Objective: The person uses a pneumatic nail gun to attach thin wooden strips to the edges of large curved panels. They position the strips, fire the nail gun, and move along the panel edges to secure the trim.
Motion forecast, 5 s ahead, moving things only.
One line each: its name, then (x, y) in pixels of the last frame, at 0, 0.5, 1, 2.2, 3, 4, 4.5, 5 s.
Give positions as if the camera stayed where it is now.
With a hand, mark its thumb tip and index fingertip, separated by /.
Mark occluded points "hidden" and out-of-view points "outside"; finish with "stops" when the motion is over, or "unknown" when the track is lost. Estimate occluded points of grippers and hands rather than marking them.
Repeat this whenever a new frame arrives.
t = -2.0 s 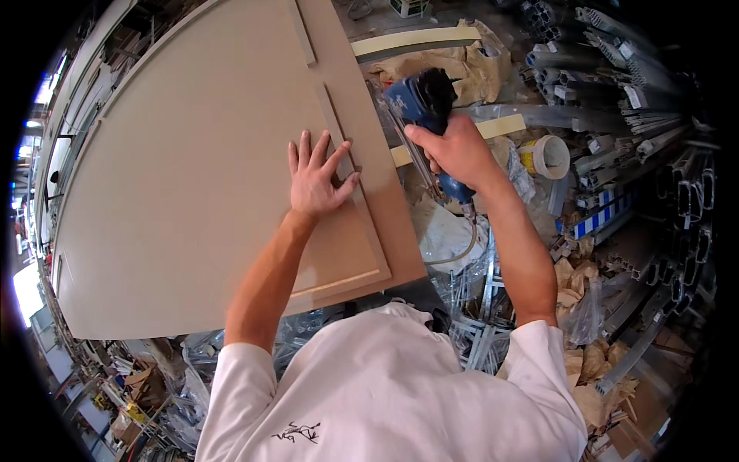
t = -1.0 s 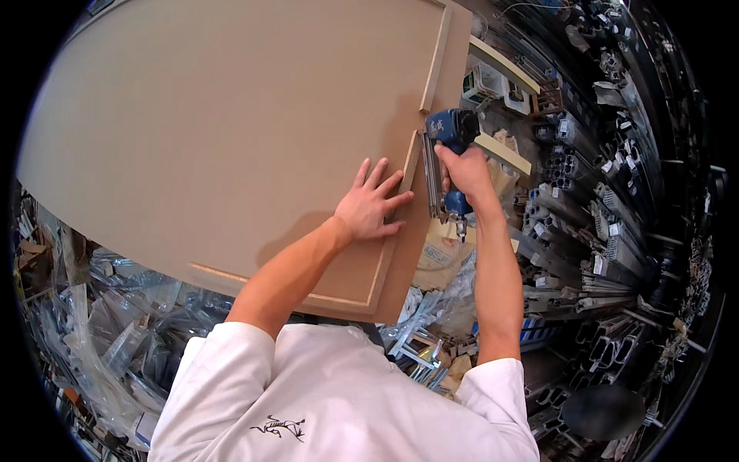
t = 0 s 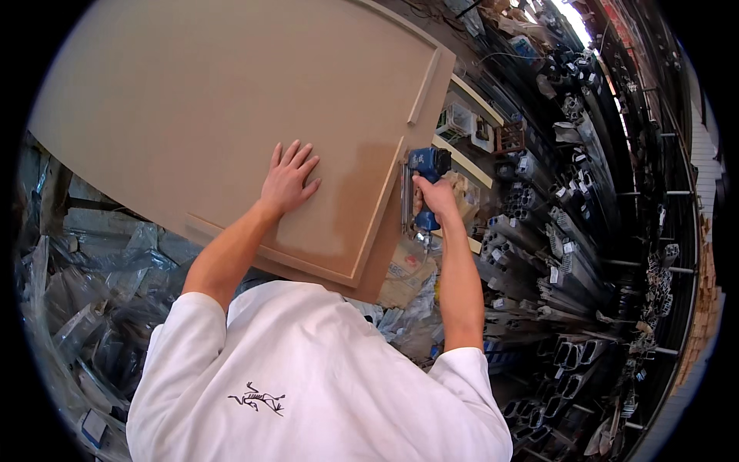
blue pneumatic nail gun: (425, 176) (420, 195) (415, 217) (401, 264) (394, 286) (392, 302) (384, 286) (331, 265)
right hand: (415, 176)/(419, 191) (411, 197)/(412, 208) (405, 217)/(406, 223) (390, 265)/(390, 271) (381, 291)/(382, 298) (380, 305)/(380, 312) (376, 295)/(380, 286) (330, 262)/(327, 259)

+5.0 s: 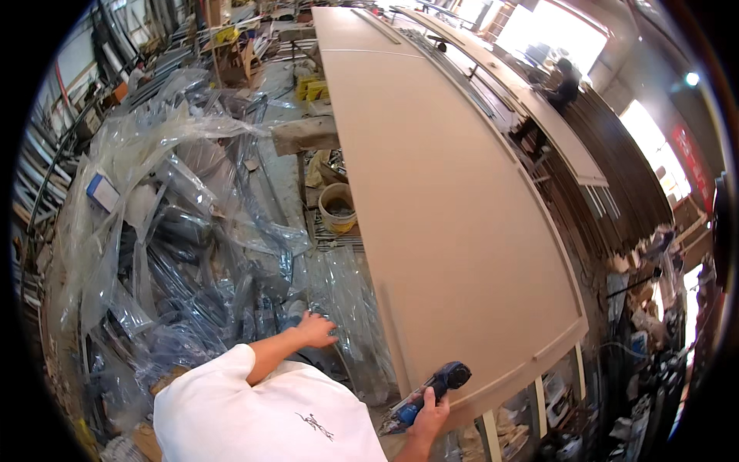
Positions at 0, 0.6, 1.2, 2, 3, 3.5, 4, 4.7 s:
blue pneumatic nail gun: (430, 392) (434, 241) (386, 137) (369, 115) hidden hidden (219, 52) (217, 94)
long thin wooden strip: (375, 27) (375, 27) (375, 27) (375, 27) (375, 27) (375, 27) (392, 49) (345, 35)
long thin wooden strip: (381, 25) (381, 25) (381, 25) (381, 25) (381, 25) (381, 25) (394, 49) (345, 31)
left hand: (334, 342)/(333, 329) (227, 271)/(223, 265) (206, 249)/(204, 255) (224, 133)/(222, 138) (355, 52)/(358, 46) (399, 49)/(402, 38) (401, 56)/(405, 54) (342, 55)/(347, 54)
right hand: (432, 389)/(431, 386) (448, 228)/(439, 229) (375, 135)/(387, 140) (357, 117)/(374, 115) (298, 71)/(298, 72) (317, 61)/(315, 67) (216, 54)/(218, 58) (214, 95)/(218, 95)

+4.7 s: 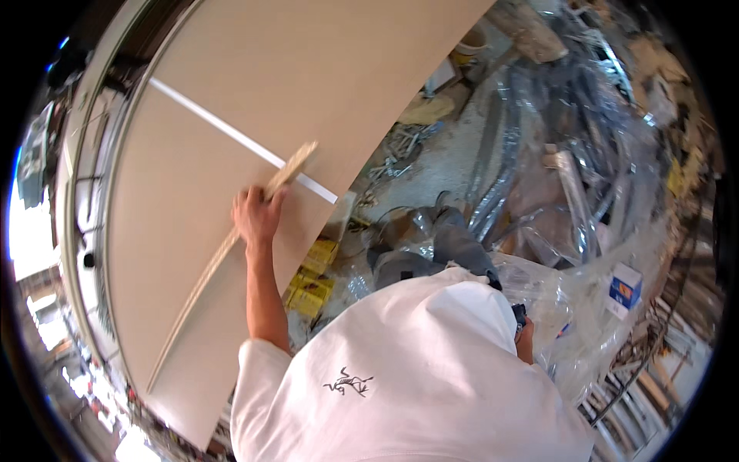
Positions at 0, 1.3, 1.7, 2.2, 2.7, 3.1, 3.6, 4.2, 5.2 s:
blue pneumatic nail gun: (518, 316) (588, 170) (601, 154) (611, 81) (599, 49) outside outside outside outside
long thin wooden strip: (208, 275) (450, 21) outside outside outside outside outside outside outside
long thin wooden strip: (204, 273) (255, 167) stops
left hand: (284, 191)/(263, 193) outside outside outside outside outside outside outside (486, 18)/(486, 22)
right hand: (526, 314)/(518, 313) (587, 177)/(583, 177) (595, 159)/(594, 161) (610, 87)/(608, 88) (601, 53)/(599, 53) (594, 4)/(590, 3) outside outside outside

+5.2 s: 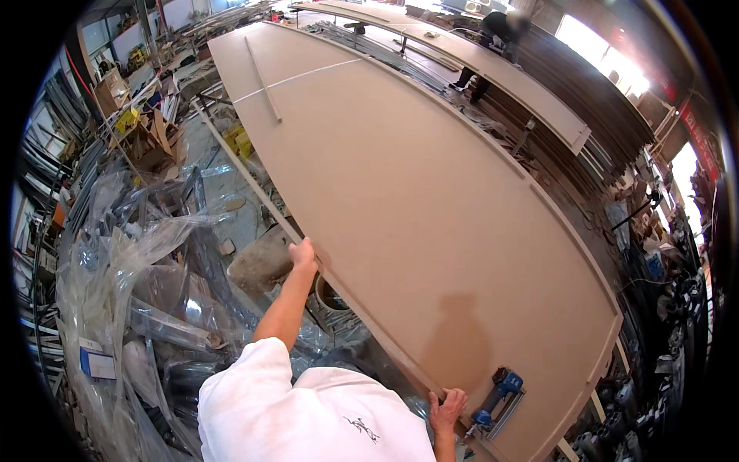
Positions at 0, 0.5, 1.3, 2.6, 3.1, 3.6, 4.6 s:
blue pneumatic nail gun: (499, 397) (499, 397) (491, 384) (495, 381) outside (446, 449) (460, 453)
long thin wooden strip: (312, 256) (317, 229) (368, 297) (377, 313) (386, 323) (392, 329) (378, 312)
left hand: (307, 237)/(304, 238) (342, 255)/(327, 235) (405, 358)/(415, 352) (432, 402)/(450, 395) (443, 408)/(450, 401) (445, 411)/(453, 404) (416, 383)/(436, 369)
right hand: (430, 396)/(445, 391) (429, 386)/(442, 381) (488, 389)/(510, 395) (486, 383)/(506, 385) outside (434, 452)/(431, 455) (449, 453)/(449, 450)

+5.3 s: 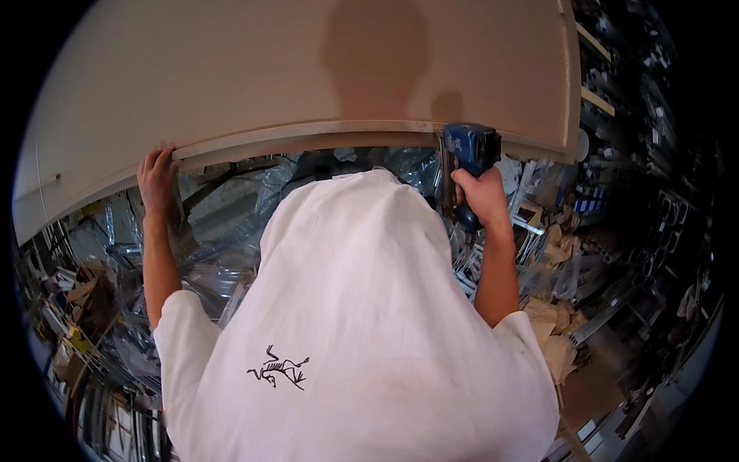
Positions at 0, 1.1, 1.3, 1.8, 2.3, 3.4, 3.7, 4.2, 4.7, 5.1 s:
blue pneumatic nail gun: (466, 162) (459, 158) (456, 157) (442, 153) (422, 149) (337, 143) (319, 138) (319, 216) (270, 243) (153, 278)
long thin wooden strip: (179, 151) (182, 150) (184, 150) (186, 149) (189, 147) (150, 156) (144, 161) (133, 159) (106, 164) (99, 169)
left hand: (174, 163)/(169, 146) (177, 161)/(172, 144) (177, 161)/(172, 145) (179, 161)/(174, 143) (182, 158)/(177, 140) (198, 147)/(190, 132) (203, 137)/(195, 129) (127, 170)/(115, 162) (107, 170)/(96, 165) (103, 175)/(94, 168)
right hand: (455, 171)/(454, 171) (445, 169)/(445, 167) (444, 169)/(443, 167) (432, 166)/(430, 163) (414, 166)/(412, 161) (341, 157)/(340, 153) (323, 151)/(323, 146) (316, 221)/(319, 218) (272, 244)/(278, 240) (161, 272)/(169, 268)

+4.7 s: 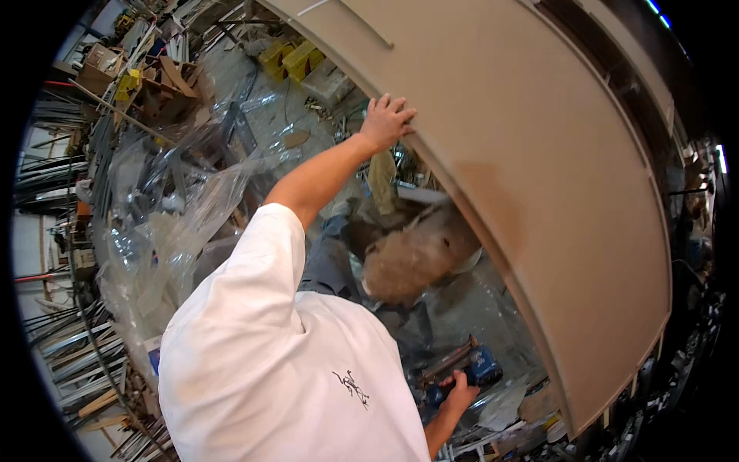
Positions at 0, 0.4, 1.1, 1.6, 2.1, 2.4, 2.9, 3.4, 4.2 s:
blue pneumatic nail gun: (464, 372) (443, 331) (389, 143) (427, 80) (420, 81) stops
long thin wooden strip: (410, 125) (398, 113) (350, 77) stops
left hand: (410, 132)/(412, 113) (406, 131)/(413, 115) (311, 38)/(308, 37) (296, 35)/(301, 41) (271, 23)/(283, 29) (268, 14)/(279, 26) (265, 14)/(274, 26) (265, 52)/(284, 58) (287, 45)/(302, 43)
right hand: (459, 371)/(461, 371) (439, 328)/(442, 331) (386, 150)/(392, 154) (419, 88)/(443, 99) (426, 151)/(419, 161) (442, 172)/(444, 170) (419, 157)/(422, 163) (412, 151)/(416, 159) (414, 149)/(418, 158)

